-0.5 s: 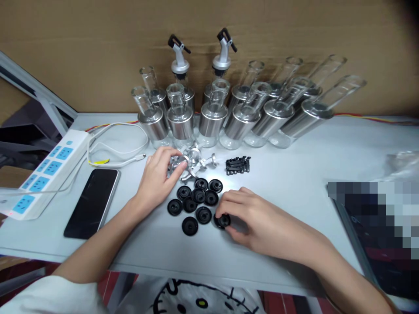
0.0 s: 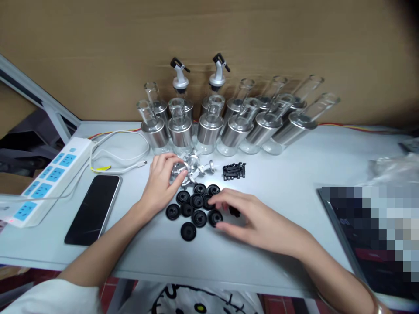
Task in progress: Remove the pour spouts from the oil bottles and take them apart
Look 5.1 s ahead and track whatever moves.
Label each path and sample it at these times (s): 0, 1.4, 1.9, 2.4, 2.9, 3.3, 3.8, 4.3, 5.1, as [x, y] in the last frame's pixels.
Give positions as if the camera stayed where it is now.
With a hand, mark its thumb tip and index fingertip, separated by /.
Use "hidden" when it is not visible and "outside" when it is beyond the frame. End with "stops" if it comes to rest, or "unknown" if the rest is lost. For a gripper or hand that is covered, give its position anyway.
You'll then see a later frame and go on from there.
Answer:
glass oil bottle with steel sleeve: [185, 107] [185, 107] [185, 107] [183, 110] [170, 2] [252, 174] [245, 196] [285, 223] [237, 193]
silver pour spout with black lever: [179, 77] [179, 77] [179, 77] [178, 80] hidden [207, 127] [235, 142] [239, 143] [223, 131]
left hand: [184, 170]/[183, 164] [186, 175]/[187, 161] [180, 163]/[183, 151] [182, 90]/[181, 66] unknown
right hand: [218, 222]/[208, 206] [206, 210]/[205, 178] [210, 209]/[207, 175] [230, 185]/[220, 170] [247, 179]/[241, 163] [236, 187]/[269, 152] [233, 210]/[229, 174] unknown

